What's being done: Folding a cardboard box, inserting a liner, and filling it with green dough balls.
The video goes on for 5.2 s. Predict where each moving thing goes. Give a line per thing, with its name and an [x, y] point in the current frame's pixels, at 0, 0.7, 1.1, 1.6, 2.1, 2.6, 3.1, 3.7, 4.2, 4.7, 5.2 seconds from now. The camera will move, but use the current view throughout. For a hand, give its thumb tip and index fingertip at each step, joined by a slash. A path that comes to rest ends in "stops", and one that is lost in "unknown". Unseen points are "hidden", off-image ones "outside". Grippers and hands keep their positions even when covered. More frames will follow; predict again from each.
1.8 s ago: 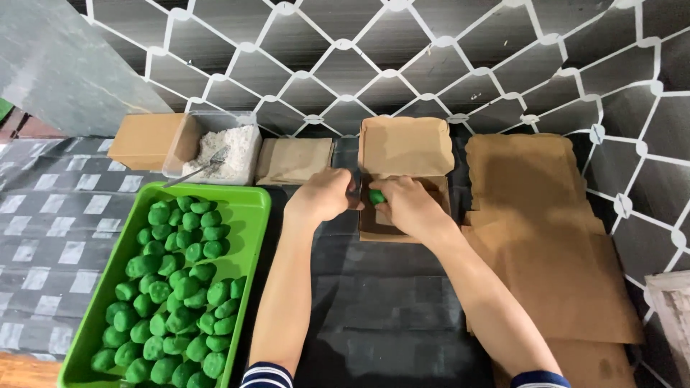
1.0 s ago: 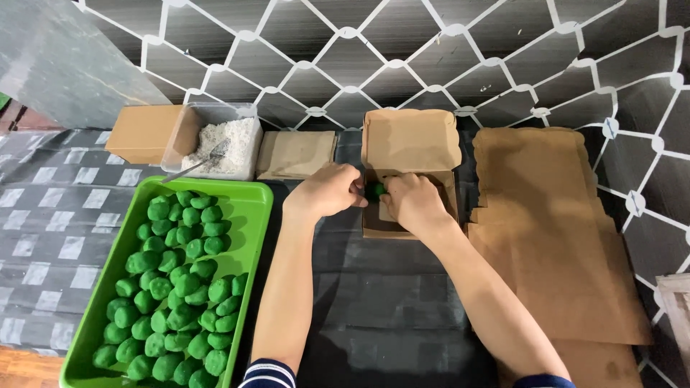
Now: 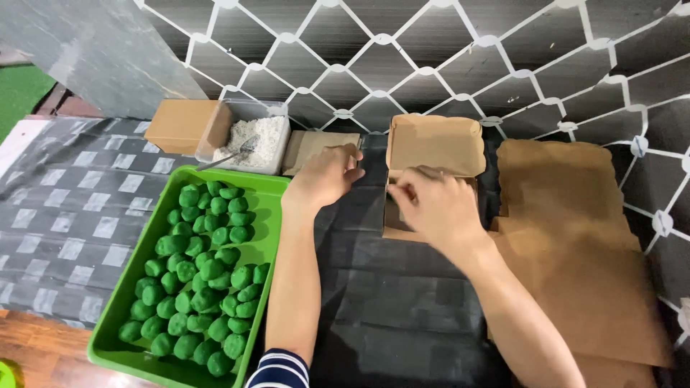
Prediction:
green dough ball: [240, 234] hidden hidden hidden [431, 194] [414, 198] stops
left hand: [360, 171]/[357, 165] [397, 175]/[403, 166] [394, 169]/[400, 161] [377, 178]/[382, 159] [398, 204]/[374, 209] [401, 209]/[378, 204] [403, 202]/[382, 194] [402, 210]/[378, 206] [402, 208]/[377, 206] [426, 200]/[424, 202] [459, 208]/[459, 179]
right hand: [396, 188]/[404, 192] [228, 248]/[225, 240] [254, 233]/[253, 231] [334, 204]/[335, 206] [436, 201]/[434, 200] [422, 203]/[427, 203] [432, 206]/[434, 205] [417, 200]/[426, 195] [418, 202]/[432, 205] [477, 147]/[511, 134] [453, 160]/[474, 149]

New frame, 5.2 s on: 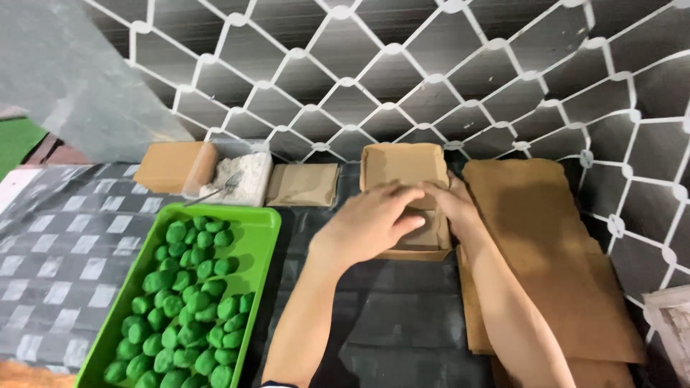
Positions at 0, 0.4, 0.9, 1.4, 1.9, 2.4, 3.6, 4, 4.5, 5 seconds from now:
green dough ball: [223, 238] [223, 238] [261, 220] [325, 190] [413, 222] [413, 222] hidden hidden [407, 213] [408, 218]
left hand: [420, 222]/[420, 196] [237, 205]/[238, 207] [216, 251]/[225, 231] [333, 202]/[324, 199] [405, 231]/[417, 213] [396, 221]/[410, 213] [405, 236]/[412, 239] [409, 235]/[414, 227] [412, 245]/[407, 233] [404, 191]/[408, 169]
right hand: [418, 180]/[437, 170] [414, 185]/[435, 173] [415, 186]/[434, 173] [414, 184]/[431, 172] [418, 186]/[428, 178] [417, 182]/[426, 176] [416, 182]/[426, 174] [415, 183]/[425, 176] [414, 183]/[428, 173] [409, 182]/[421, 173]

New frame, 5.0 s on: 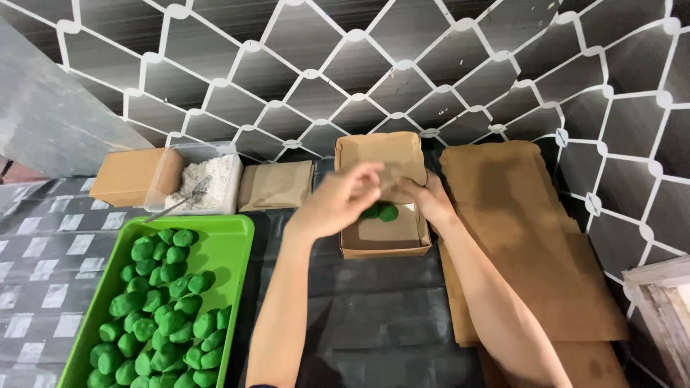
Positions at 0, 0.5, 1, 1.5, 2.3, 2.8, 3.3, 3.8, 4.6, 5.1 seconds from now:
green dough ball: [176, 254] [176, 254] hidden hidden [387, 196] [398, 198] [401, 212] [410, 216] [408, 214] [407, 211]
left hand: [379, 190]/[382, 166] [378, 195]/[388, 152] [195, 239]/[180, 234] [193, 256]/[170, 227] [396, 208]/[398, 197] [404, 216]/[411, 197] [400, 229]/[406, 210] [393, 215]/[406, 207] [385, 231]/[393, 226] [385, 233]/[391, 228]

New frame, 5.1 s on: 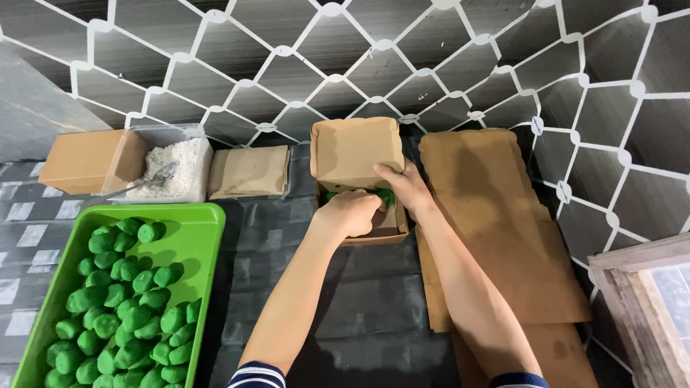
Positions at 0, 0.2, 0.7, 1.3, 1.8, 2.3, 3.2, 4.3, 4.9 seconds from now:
green dough ball: [151, 232] [151, 232] [151, 232] [151, 232] [151, 232] [151, 232] [255, 194] hidden hidden
left hand: [362, 219]/[369, 215] [364, 222]/[368, 219] [320, 187]/[319, 182] [381, 221]/[374, 211] [379, 188]/[371, 198] [133, 222]/[126, 219] [256, 207]/[276, 184] [319, 218]/[323, 221] [319, 221]/[328, 218]

